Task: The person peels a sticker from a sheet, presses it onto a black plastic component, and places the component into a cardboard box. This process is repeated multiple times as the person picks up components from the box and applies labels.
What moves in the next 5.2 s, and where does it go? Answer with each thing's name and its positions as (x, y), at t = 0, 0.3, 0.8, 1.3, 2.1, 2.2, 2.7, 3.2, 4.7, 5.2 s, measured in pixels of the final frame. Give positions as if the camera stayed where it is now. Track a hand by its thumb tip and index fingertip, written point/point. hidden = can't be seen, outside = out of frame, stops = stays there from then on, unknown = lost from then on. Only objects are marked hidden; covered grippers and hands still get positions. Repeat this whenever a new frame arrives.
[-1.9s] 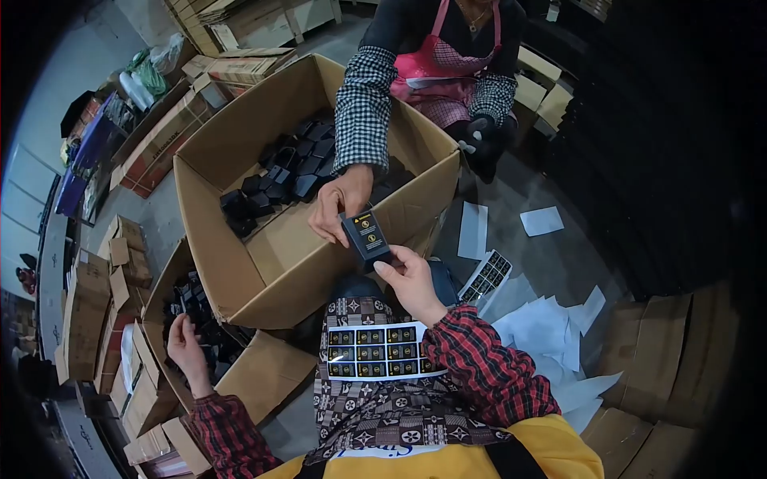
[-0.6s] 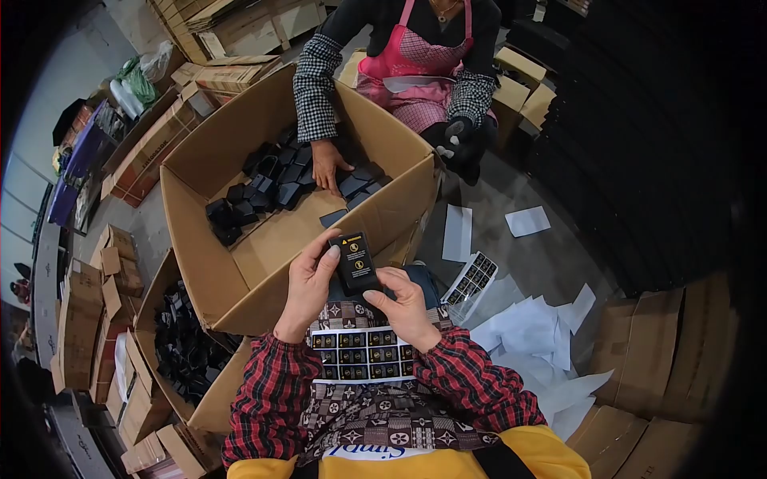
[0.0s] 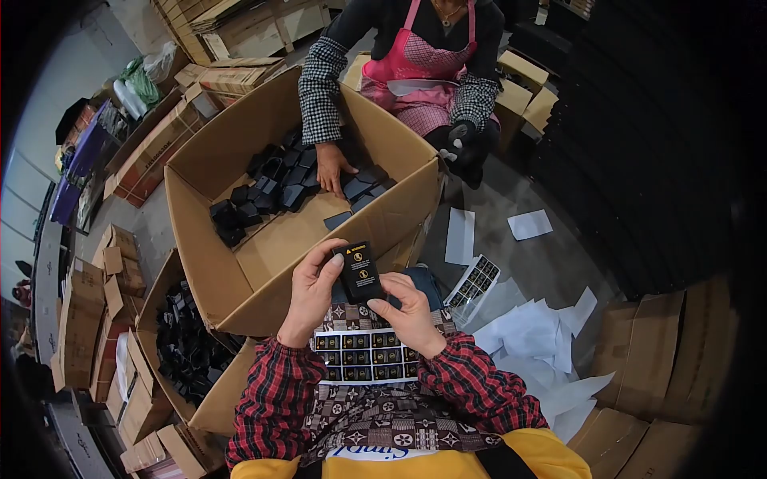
black plastic component with warning label: (358, 271) (362, 268) (354, 256) (308, 207) (291, 185) (291, 185) (290, 185) (290, 185) (313, 186) (318, 169)
left hand: (337, 258)/(344, 243) (341, 260)/(346, 246) (336, 261)/(340, 248) (300, 211)/(308, 197) (285, 186)/(289, 176) (285, 185)/(290, 175) (273, 188)/(279, 177) (273, 187)/(280, 178) (302, 197)/(302, 186) (312, 176)/(312, 167)
right hand: (372, 305)/(373, 282) (387, 273)/(387, 247) (371, 245)/(365, 235) (322, 203)/(316, 188) (289, 166)/(290, 164) (289, 165)/(290, 162) (322, 170)/(317, 164) (316, 178)/(308, 170) (336, 180)/(332, 166) (340, 164)/(334, 147)

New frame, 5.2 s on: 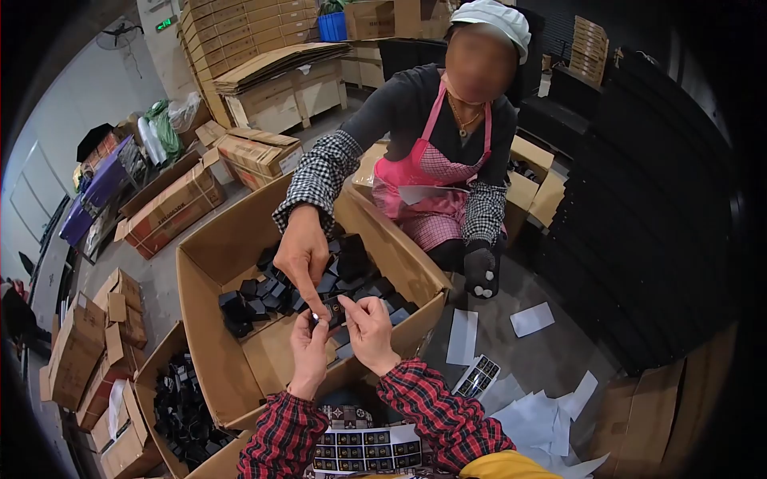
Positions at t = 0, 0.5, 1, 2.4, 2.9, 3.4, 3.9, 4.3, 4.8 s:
black plastic component with warning label: (328, 315) (349, 289) (359, 286) (357, 293) (348, 303) (342, 306) (342, 312) (344, 315) (331, 313)
left hand: (322, 320)/(323, 310) (343, 296)/(344, 286) (356, 292)/(355, 282) (346, 305)/(344, 290) (345, 316)/(339, 301) (338, 320)/(334, 309) (340, 325)/(335, 312) (343, 327)/(335, 314) (328, 319)/(324, 308)
right hand: (350, 313)/(344, 298) (372, 292)/(367, 278) (381, 287)/(378, 272) (386, 294)/(391, 274) (357, 308)/(362, 285) (352, 311)/(360, 291) (352, 310)/(359, 292) (358, 299)/(363, 297) (346, 309)/(351, 302)

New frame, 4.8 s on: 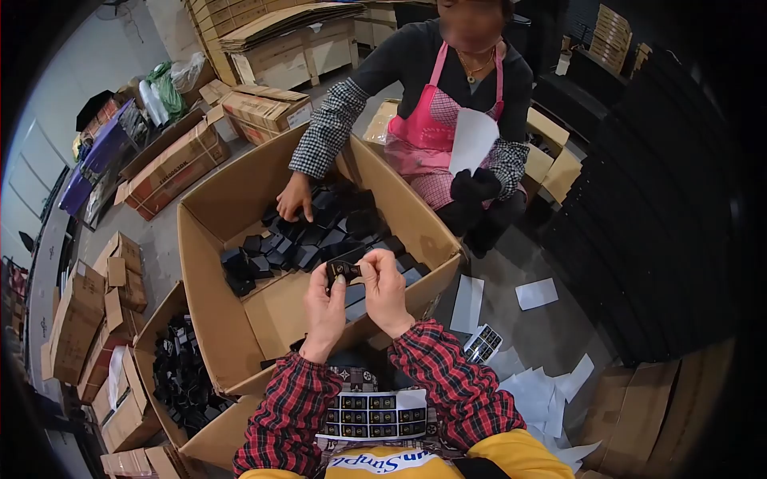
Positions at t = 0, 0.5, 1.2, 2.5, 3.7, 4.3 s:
black plastic component with warning label: (345, 269) (343, 275) (341, 279) (347, 287) (340, 264) (336, 265)
left hand: (341, 276)/(337, 264) (337, 284)/(333, 270) (336, 283)/(330, 271) (346, 298)/(340, 285) (322, 255)/(333, 253) (338, 279)/(333, 253)
right hand: (362, 266)/(367, 257) (356, 275)/(361, 271) (356, 284)/(360, 280) (358, 292)/(362, 270) (357, 257)/(357, 256) (349, 269)/(353, 263)

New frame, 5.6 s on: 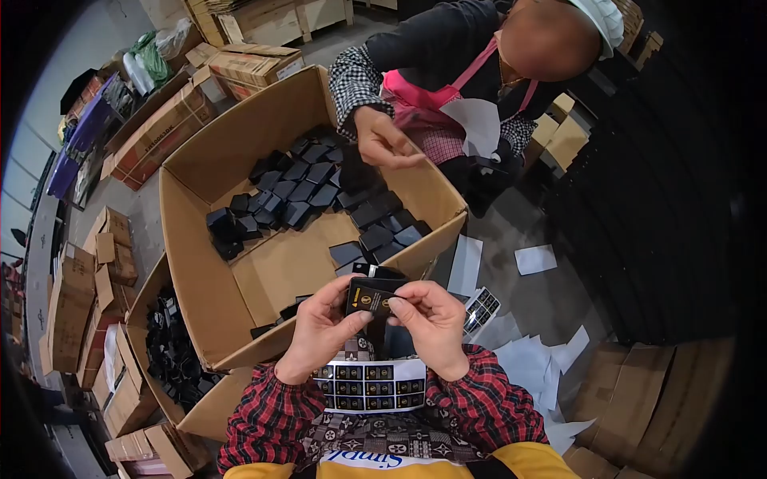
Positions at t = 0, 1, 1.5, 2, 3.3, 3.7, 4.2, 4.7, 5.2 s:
black plastic component with warning label: (375, 296) (382, 313) (383, 313) (381, 312) (381, 311) (373, 303) (358, 307) (348, 294) (330, 223)
left hand: (368, 316)/(363, 277) (381, 332)/(378, 297) (382, 331)/(378, 296) (379, 330)/(376, 295) (380, 332)/(377, 298) (369, 323)/(365, 303) (334, 313)/(343, 301) (325, 298)/(335, 283) (318, 210)/(327, 204)
right hand: (395, 303)/(398, 294) (403, 311)/(402, 306) (405, 312)/(403, 309) unknown

